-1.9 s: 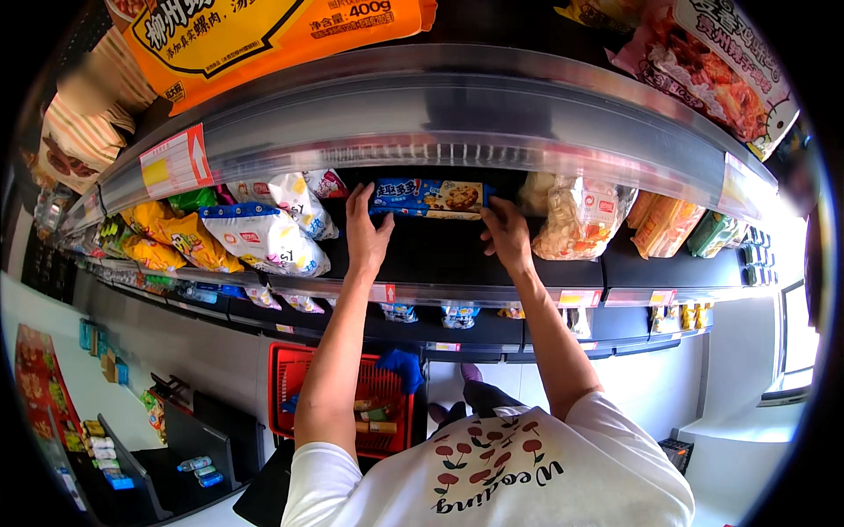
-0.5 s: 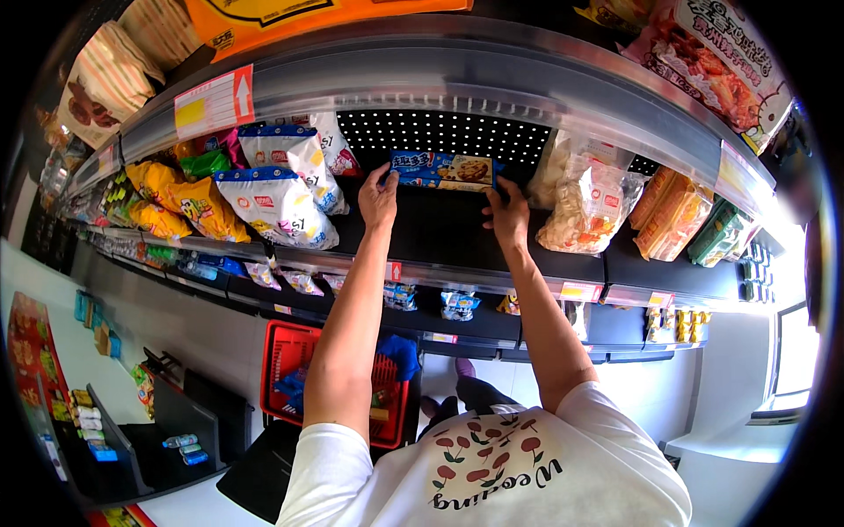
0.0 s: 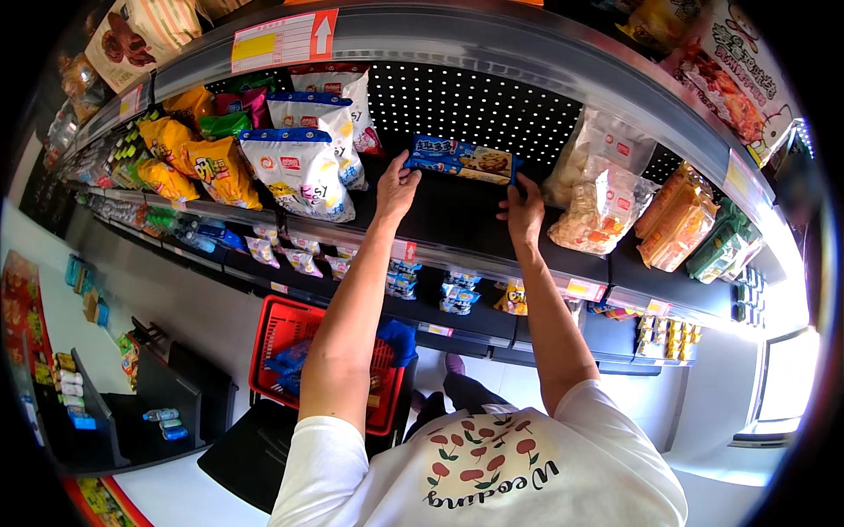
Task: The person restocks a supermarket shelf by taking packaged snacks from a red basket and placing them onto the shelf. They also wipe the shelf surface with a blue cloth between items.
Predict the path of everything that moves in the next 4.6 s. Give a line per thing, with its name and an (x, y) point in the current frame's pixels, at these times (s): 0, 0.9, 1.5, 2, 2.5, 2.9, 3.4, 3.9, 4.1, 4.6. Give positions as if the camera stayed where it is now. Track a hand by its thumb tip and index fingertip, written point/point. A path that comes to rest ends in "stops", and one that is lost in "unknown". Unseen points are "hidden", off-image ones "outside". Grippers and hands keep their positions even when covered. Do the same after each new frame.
blue cookie pack: hidden (281, 360) (292, 355) (299, 352) (299, 353) (333, 361) (416, 263) (464, 157) (466, 153) (460, 161)
left hand: (420, 172)/(406, 150) (363, 302)/(353, 290) (302, 359)/(292, 363) (306, 348)/(295, 359) (298, 361)/(293, 369) (298, 376)/(303, 370) (347, 266)/(348, 258) (397, 152)/(393, 150) (407, 140)/(404, 135) (409, 142)/(403, 141)
right hand: (510, 187)/(517, 175) (520, 185)/(537, 166) (437, 344)/(420, 325) (440, 371)/(428, 352) (423, 374)/(414, 360) (412, 355)/(412, 328) (477, 281)/(482, 258) (514, 183)/(518, 181) (515, 169)/(518, 167) (510, 168)/(512, 168)

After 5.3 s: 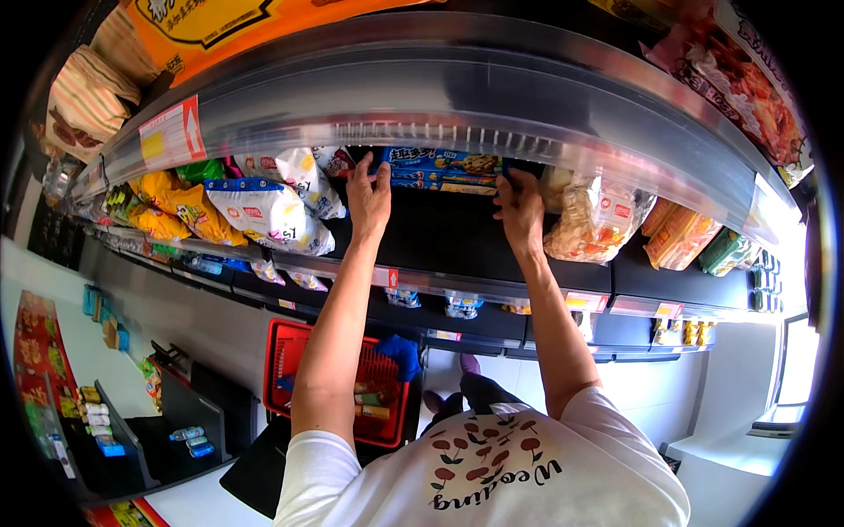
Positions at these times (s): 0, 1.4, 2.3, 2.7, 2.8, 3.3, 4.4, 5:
blue cookie pack: hidden (305, 378) (311, 367) (349, 352) (368, 319) (434, 166) (441, 148) (438, 155)
left hand: (386, 166)/(373, 154) (305, 375)/(296, 384) (287, 394)/(292, 392) (307, 378)/(310, 368) (314, 346)/(312, 333) (365, 160)/(361, 162) (383, 144)/(369, 140) (355, 381)/(341, 376)
right hand: (500, 180)/(509, 174) (438, 391)/(429, 385) (406, 381)/(398, 369) (409, 353)/(407, 323) (442, 326)/(444, 299) (512, 197)/(514, 170) (508, 181)/(511, 155) (460, 342)/(446, 327)

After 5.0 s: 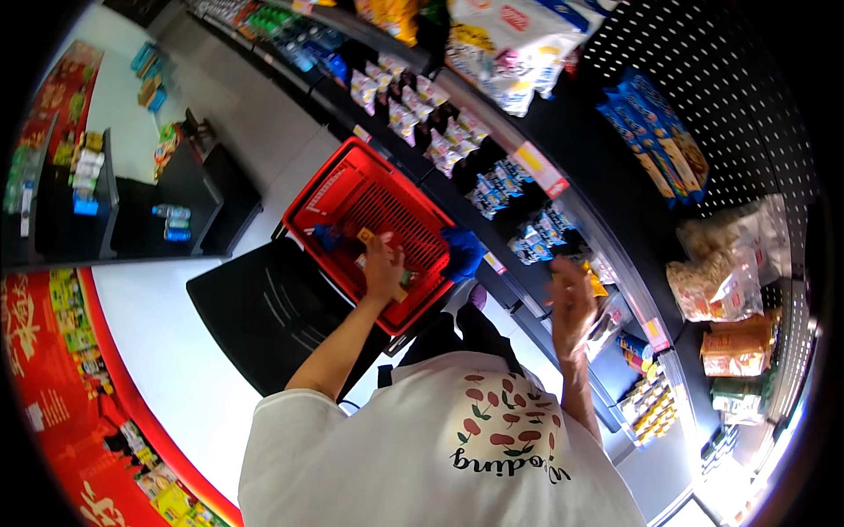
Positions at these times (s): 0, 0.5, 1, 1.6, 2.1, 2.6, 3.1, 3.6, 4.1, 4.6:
blue cookie pack: (327, 236) (330, 232) (339, 228) (394, 222) (540, 221) (690, 142) (660, 127) (680, 121) stops
left hand: (400, 250)/(390, 236) (341, 232)/(326, 236) (344, 230)/(330, 235) (339, 230)/(345, 227) (454, 197)/(458, 188) (621, 74)/(614, 65) (613, 64)/(609, 64) (620, 78)/(613, 63) (432, 285)/(429, 273) (398, 279)/(389, 259)
right hand: (558, 285)/(559, 264) (504, 310)/(500, 294) (482, 318)/(482, 307) (491, 279)/(502, 253) (589, 268)/(588, 249) (696, 210)/(708, 196) (688, 175)/(690, 179) (706, 186)/(716, 181) (579, 267)/(579, 250) (506, 309)/(503, 296)

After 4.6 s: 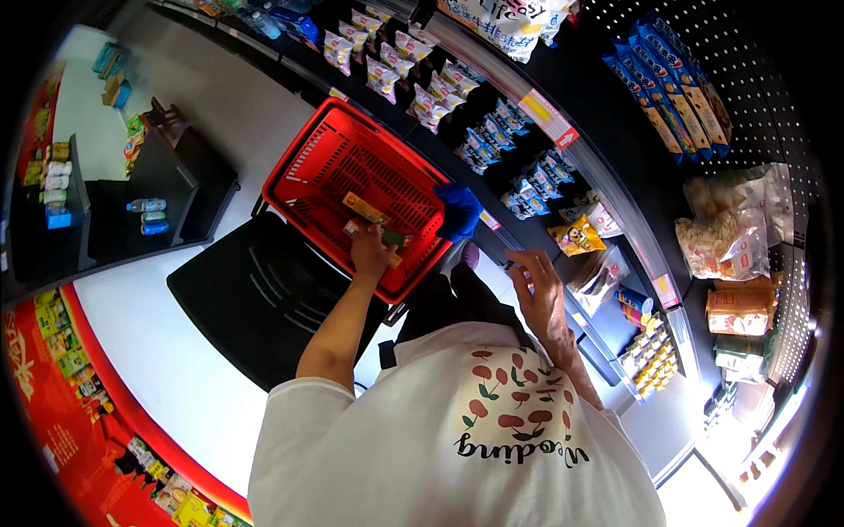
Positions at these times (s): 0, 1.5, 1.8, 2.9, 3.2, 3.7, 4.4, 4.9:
green snack box: (392, 238) (527, 241) (557, 243) (577, 220) (643, 184) (660, 138) (668, 141) (673, 148)
left hand: (390, 244)/(378, 223) (460, 273)/(489, 241) (479, 276)/(524, 268) (530, 178)/(533, 170) (600, 205)/(600, 169) (630, 140)/(633, 109) (632, 141)/(633, 105) (450, 228)/(446, 211)
right hand: (515, 270)/(512, 257) (542, 253)/(555, 207) (560, 252)/(592, 203) (561, 257)/(595, 218) (639, 227)/(642, 195) (648, 164)/(665, 155) (654, 167)/(674, 159) (625, 230)/(632, 211)

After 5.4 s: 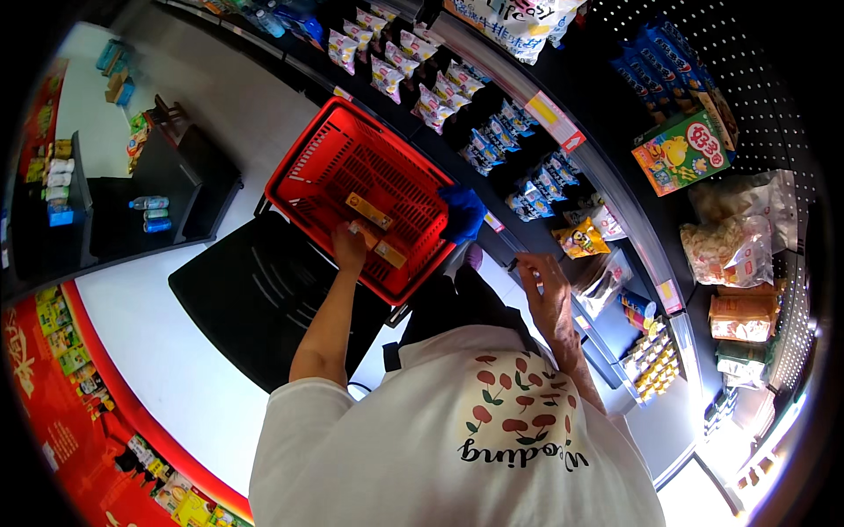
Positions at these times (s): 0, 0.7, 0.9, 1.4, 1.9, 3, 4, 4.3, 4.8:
yellow snack box: (369, 211) (369, 210) (371, 210) (377, 189) (477, 213) (640, 83) stops
left hand: (357, 232)/(346, 223) (367, 211)/(344, 216) (370, 202)/(348, 212) (359, 197)/(358, 192) (429, 219)/(426, 177) (593, 79)/(596, 60) (587, 89)/(590, 52) (452, 160)/(455, 140) (374, 256)/(371, 250)
right hand: (525, 269)/(522, 258) (509, 291)/(507, 283) (507, 297)/(507, 289) (482, 274)/(480, 263) (470, 255)/(487, 215) (608, 133)/(652, 121) (619, 150)/(658, 130) (616, 162)/(642, 140) (524, 228)/(526, 203)

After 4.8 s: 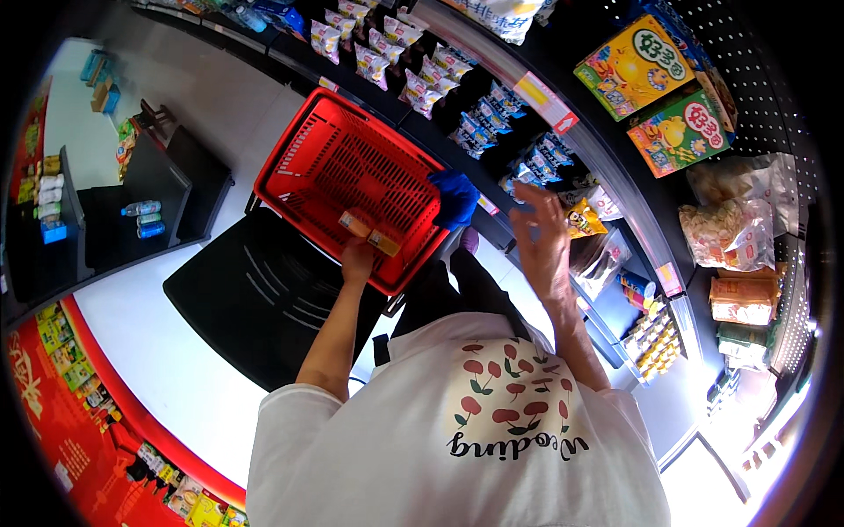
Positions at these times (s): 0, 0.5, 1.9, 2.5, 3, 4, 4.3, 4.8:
yellow snack box: (384, 242) (358, 230) (593, 211) (679, 146) (667, 141) (671, 142) stops
left hand: (368, 246)/(365, 240) (388, 235)/(382, 234) (531, 227)/(533, 174) (637, 143)/(635, 115) (620, 143)/(619, 107) (630, 148)/(632, 111) (611, 151)/(628, 115) (395, 241)/(386, 227)
right hand: (516, 213)/(518, 188) (487, 250)/(484, 231) (570, 240)/(578, 207) (651, 173)/(669, 165) (641, 171)/(667, 162) (640, 174)/(670, 161) (641, 182)/(671, 171) (560, 239)/(567, 220)

